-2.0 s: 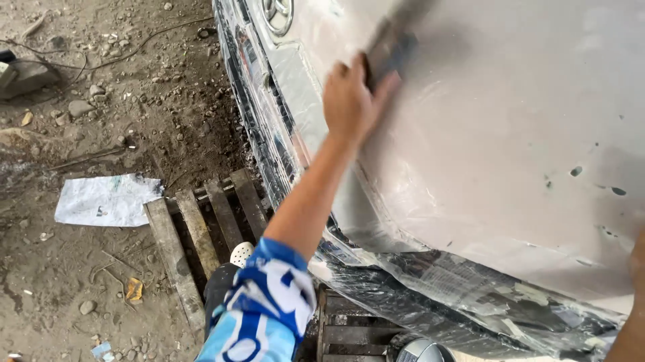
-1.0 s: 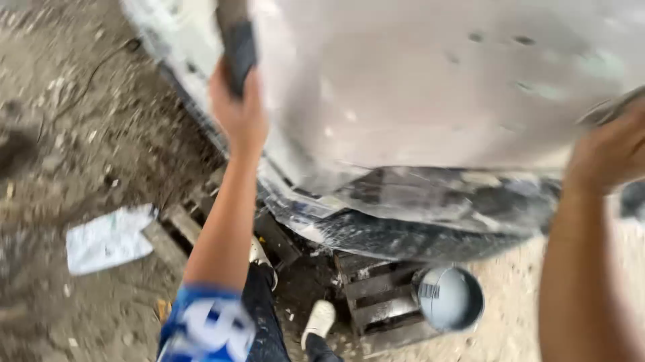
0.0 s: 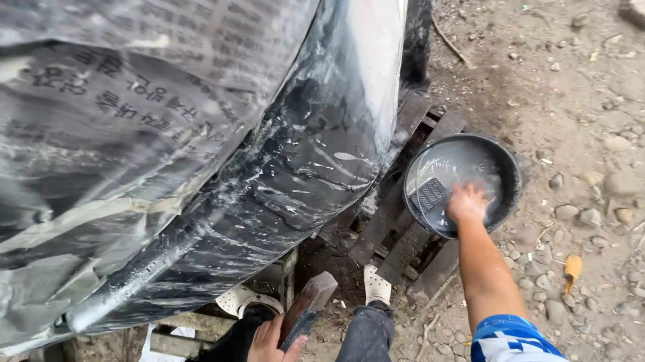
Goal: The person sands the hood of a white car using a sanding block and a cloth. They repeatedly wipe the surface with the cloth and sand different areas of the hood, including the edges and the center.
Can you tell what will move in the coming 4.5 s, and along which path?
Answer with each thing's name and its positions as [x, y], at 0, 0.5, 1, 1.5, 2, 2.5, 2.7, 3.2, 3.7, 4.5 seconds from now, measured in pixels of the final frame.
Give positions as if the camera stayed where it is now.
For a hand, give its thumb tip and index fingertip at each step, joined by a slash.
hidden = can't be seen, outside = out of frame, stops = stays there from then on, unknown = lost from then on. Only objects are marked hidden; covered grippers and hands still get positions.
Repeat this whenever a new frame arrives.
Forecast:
wooden sanding block with sandpaper: [305, 310] [324, 312] outside outside outside outside outside outside outside outside
gray wiping cloth: [470, 187] [458, 201] hidden outside outside hidden hidden hidden hidden hidden
left hand: [301, 338]/[281, 312] [313, 334]/[300, 313] outside outside outside outside outside outside outside outside
right hand: [454, 199]/[458, 186] [499, 208]/[460, 176] unknown

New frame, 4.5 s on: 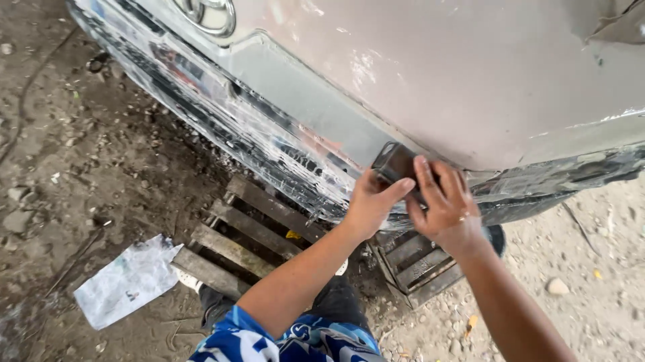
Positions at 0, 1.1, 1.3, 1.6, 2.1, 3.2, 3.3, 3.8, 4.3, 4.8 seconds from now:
wooden sanding block with sandpaper: [405, 173] [391, 105] [422, 141] [374, 97] [385, 99] [373, 109] [335, 75] [341, 74] [357, 97] [394, 129]
left hand: [408, 182]/[407, 172] [359, 132]/[339, 101] [352, 119]/[326, 68] [351, 132]/[336, 78] [341, 132]/[319, 81] [253, 226]/[240, 211] [271, 217]/[262, 197] [282, 208]/[273, 188] [294, 202]/[286, 181] [300, 203]/[292, 183]
right hand: [414, 194]/[423, 158] [383, 133]/[392, 91] [416, 163]/[428, 125] [375, 127]/[383, 87] [380, 124]/[389, 82] [372, 131]/[380, 94] [333, 101]/[338, 57] [344, 106]/[353, 61] [355, 122]/[359, 77] [391, 152]/[396, 109]

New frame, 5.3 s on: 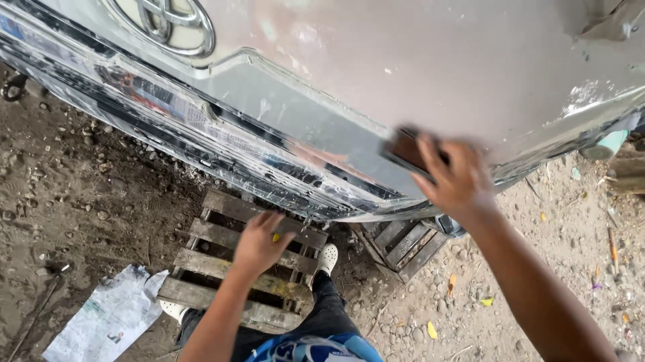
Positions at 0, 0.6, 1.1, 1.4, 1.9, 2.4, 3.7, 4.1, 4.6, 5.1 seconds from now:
wooden sanding block with sandpaper: [416, 156] [404, 153] [393, 142] [411, 154] [394, 139] [507, 205] [292, 232] [308, 188] [305, 105] [297, 89]
left hand: [293, 234]/[282, 215] [271, 237]/[256, 224] [287, 232]/[274, 216] [306, 229]/[296, 209] [317, 161]/[294, 130] [423, 181]/[397, 142] [257, 252]/[273, 218] [281, 160]/[313, 136] [393, 32]/[427, 17] [388, 39]/[421, 21]
right hand: [413, 177]/[423, 140] [402, 177]/[412, 141] [386, 167]/[393, 127] [407, 177]/[417, 139] [390, 166]/[394, 124] [494, 211]/[522, 190] [278, 229]/[307, 218] [327, 177]/[350, 184] [334, 102]/[350, 120] [326, 88]/[349, 136]

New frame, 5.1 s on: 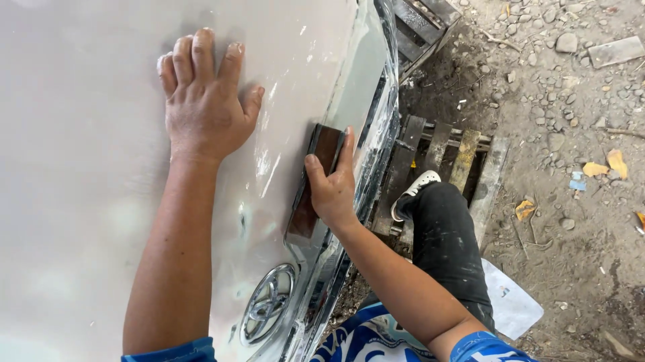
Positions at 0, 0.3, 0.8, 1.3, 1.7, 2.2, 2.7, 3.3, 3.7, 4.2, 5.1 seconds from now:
wooden sanding block with sandpaper: [313, 183] [330, 141] [328, 147] [354, 70] [357, 62] [337, 120] [349, 95] [327, 149] [327, 153] [444, 63] [420, 159]
left hand: [256, 90]/[234, 52] [258, 94]/[234, 56] [254, 95]/[233, 49] [256, 100]/[237, 55] [256, 99]/[238, 55] [252, 98]/[233, 54] [254, 101]/[237, 56] [252, 99]/[234, 55] [253, 101]/[235, 57] [303, 178]/[299, 133] [416, 157]/[402, 126]
right hand: [311, 154]/[355, 125] [327, 114]/[364, 86] [324, 119]/[358, 88] [348, 44]/[369, 29] [354, 29]/[381, 14] [341, 83]/[374, 64] [351, 55]/[384, 46] [333, 109]/[364, 90] [328, 123]/[357, 95] [476, 27]/[445, 22] [442, 133]/[417, 124]

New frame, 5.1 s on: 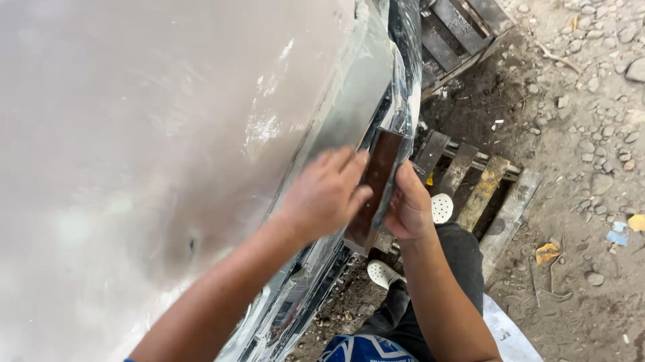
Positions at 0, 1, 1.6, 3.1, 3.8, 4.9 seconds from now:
wooden sanding block with sandpaper: [377, 191] [360, 199] [297, 174] [263, 215] [315, 104] [330, 90]
left hand: [368, 190]/[362, 152] [323, 196]/[314, 180] [195, 80]/[172, 41] [201, 76]/[169, 33] [204, 83]/[174, 39] [200, 88]/[174, 38]
right hand: [404, 167]/[383, 151] [393, 170]/[367, 160] [310, 145]/[305, 148] [260, 194]/[276, 188] [322, 78]/[332, 85] [334, 57]/[343, 65]

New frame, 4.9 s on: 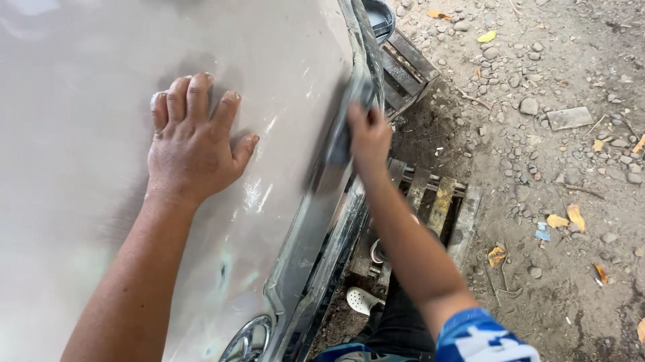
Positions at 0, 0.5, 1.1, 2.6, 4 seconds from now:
wooden sanding block with sandpaper: [345, 133] [365, 96] [374, 86] [375, 89] [427, 95]
left hand: [251, 139]/[232, 100] [252, 139]/[234, 100] [254, 140]/[235, 101] [249, 156]/[241, 117] [288, 182]/[289, 145]
right hand: [352, 107]/[351, 112] [367, 66]/[362, 69] [373, 50]/[366, 55] [377, 51]/[366, 50] [448, 58]/[426, 55]

